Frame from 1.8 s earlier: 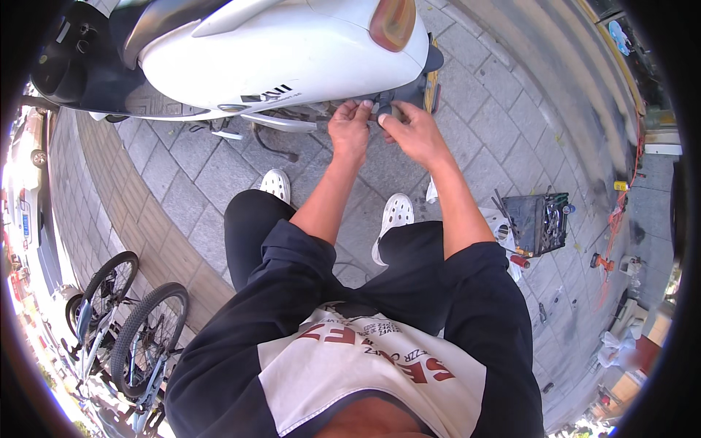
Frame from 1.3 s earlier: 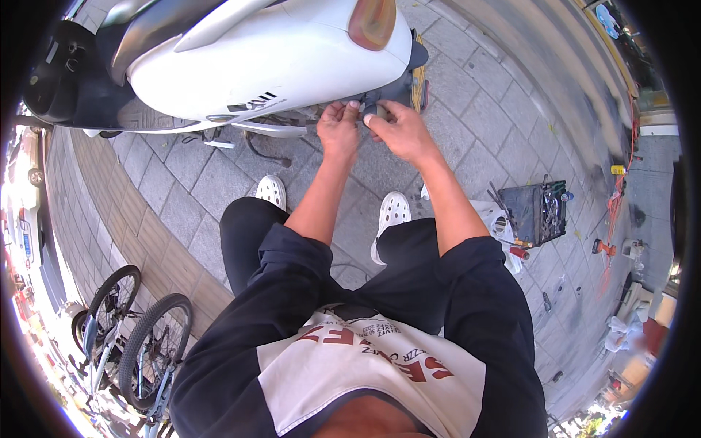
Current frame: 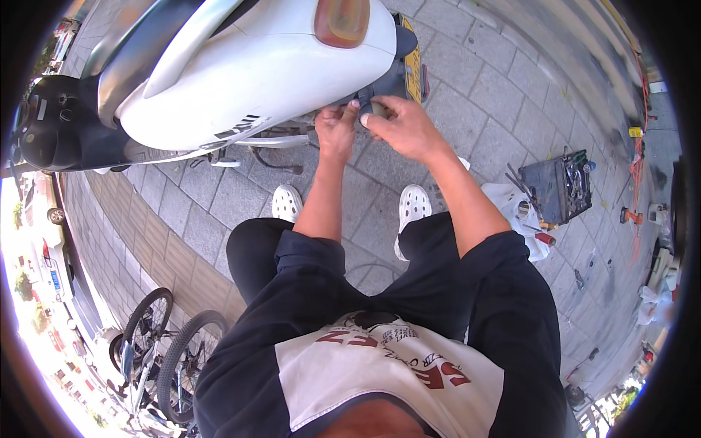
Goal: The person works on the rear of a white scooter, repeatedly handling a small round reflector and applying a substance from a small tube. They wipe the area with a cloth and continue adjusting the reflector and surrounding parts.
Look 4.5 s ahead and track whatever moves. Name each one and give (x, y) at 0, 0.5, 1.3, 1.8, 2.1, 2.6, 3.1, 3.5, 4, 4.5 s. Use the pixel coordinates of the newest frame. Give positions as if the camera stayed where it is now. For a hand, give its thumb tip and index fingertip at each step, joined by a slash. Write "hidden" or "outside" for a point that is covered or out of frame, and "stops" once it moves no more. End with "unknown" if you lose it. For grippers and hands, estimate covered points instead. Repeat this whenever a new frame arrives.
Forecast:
left hand: (355, 102)/(353, 101) (360, 107)/(359, 103) (354, 106)/(353, 106) (370, 116)/(364, 109) (379, 119)/(372, 110) (378, 117)/(374, 111) (378, 117)/(370, 106) (379, 118)/(372, 108) (361, 113)/(356, 110) (356, 109)/(358, 109)

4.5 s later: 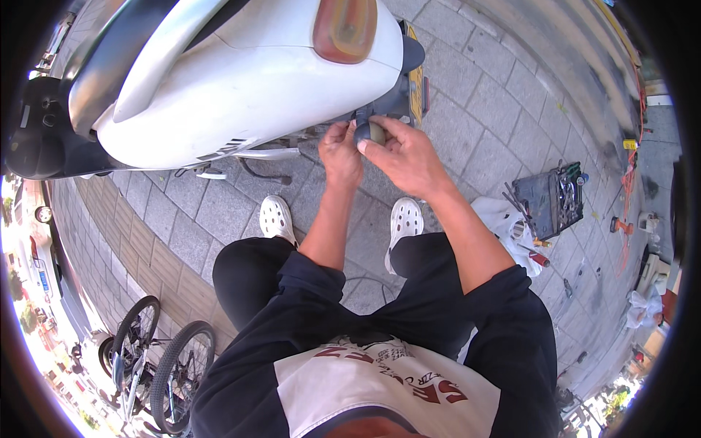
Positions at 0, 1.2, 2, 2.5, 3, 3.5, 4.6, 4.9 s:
round black and amber reflector lamp: (369, 135) (333, 141) (332, 140) (334, 139) (350, 145) (369, 131) (382, 130) (382, 132)
small white glue tube: hidden (427, 197) (450, 193) stops
left hand: (351, 122)/(353, 122) (338, 125)/(337, 118) (339, 122)/(341, 118) (346, 123)/(343, 116) (348, 124)/(346, 121) (359, 122)/(352, 114) (358, 120)/(358, 121) (357, 121)/(356, 126)
right hand: (365, 147)/(369, 129) (430, 206)/(427, 198) (439, 200)/(446, 203) (436, 200)/(446, 201) (433, 224)/(443, 224) (370, 139)/(391, 129) (358, 131)/(365, 131) (357, 131)/(368, 136)

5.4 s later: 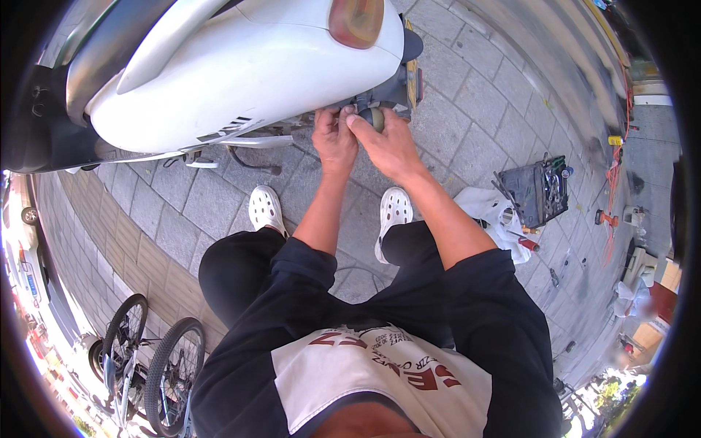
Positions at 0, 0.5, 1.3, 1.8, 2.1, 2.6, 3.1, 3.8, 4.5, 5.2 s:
round black and amber reflector lamp: (371, 119) (371, 119) (367, 120) (365, 121) stops
left hand: (348, 109)/(347, 113) (346, 108)/(346, 111) (350, 103)/(345, 100) (350, 109)/(343, 101) (350, 117)/(349, 112) (341, 109)/(351, 109) (338, 112)/(347, 112) (332, 111)/(343, 110) (341, 110)/(352, 110) (351, 116)/(350, 106)

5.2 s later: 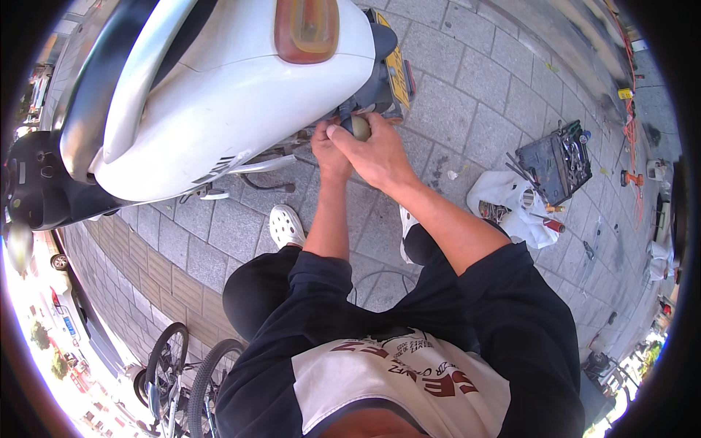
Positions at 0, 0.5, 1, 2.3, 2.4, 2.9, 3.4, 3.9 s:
round black and amber reflector lamp: (356, 128) (355, 127) (347, 126) (322, 128) (320, 129) (335, 139) (350, 128) (361, 124)
small white glue tube: (452, 175) (452, 175) (452, 175) (452, 175) (452, 175) (451, 173) (458, 132) (376, 119)
left hand: (346, 124)/(344, 114) (334, 122)/(331, 112) (320, 110)/(327, 108) (307, 110)/(310, 90) (304, 112)/(308, 91) (315, 118)/(312, 98) (331, 110)/(323, 99) (343, 108)/(337, 100)
right hand: (334, 130)/(355, 125) (337, 131)/(355, 128) (333, 133)/(354, 128) (452, 227)/(455, 228) (447, 215)/(452, 214) (442, 173)/(450, 172) (446, 139)/(445, 132) (383, 123)/(397, 133)

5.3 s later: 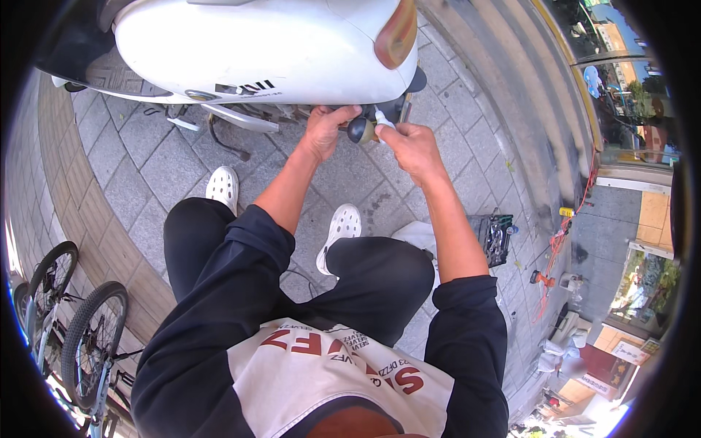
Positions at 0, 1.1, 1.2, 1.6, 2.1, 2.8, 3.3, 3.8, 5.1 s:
small white glue tube: (382, 120) (379, 125) (379, 125) (381, 124) (386, 125) (383, 119) (382, 119) (382, 120) (430, 141)
left hand: (357, 109)/(355, 102) (356, 109)/(355, 103) (355, 108)/(354, 102) (356, 108)/(355, 102) (355, 109)/(354, 100) (353, 109)/(352, 99) (352, 109)/(351, 99) (351, 109)/(350, 99) (342, 106)/(342, 94)
right hand: (381, 129)/(387, 148) (378, 134)/(384, 151) (378, 135)/(385, 152) (380, 135)/(388, 153) (383, 133)/(385, 147) (381, 128)/(380, 136) (379, 128)/(378, 137) (380, 128)/(380, 141) (406, 146)/(398, 140)

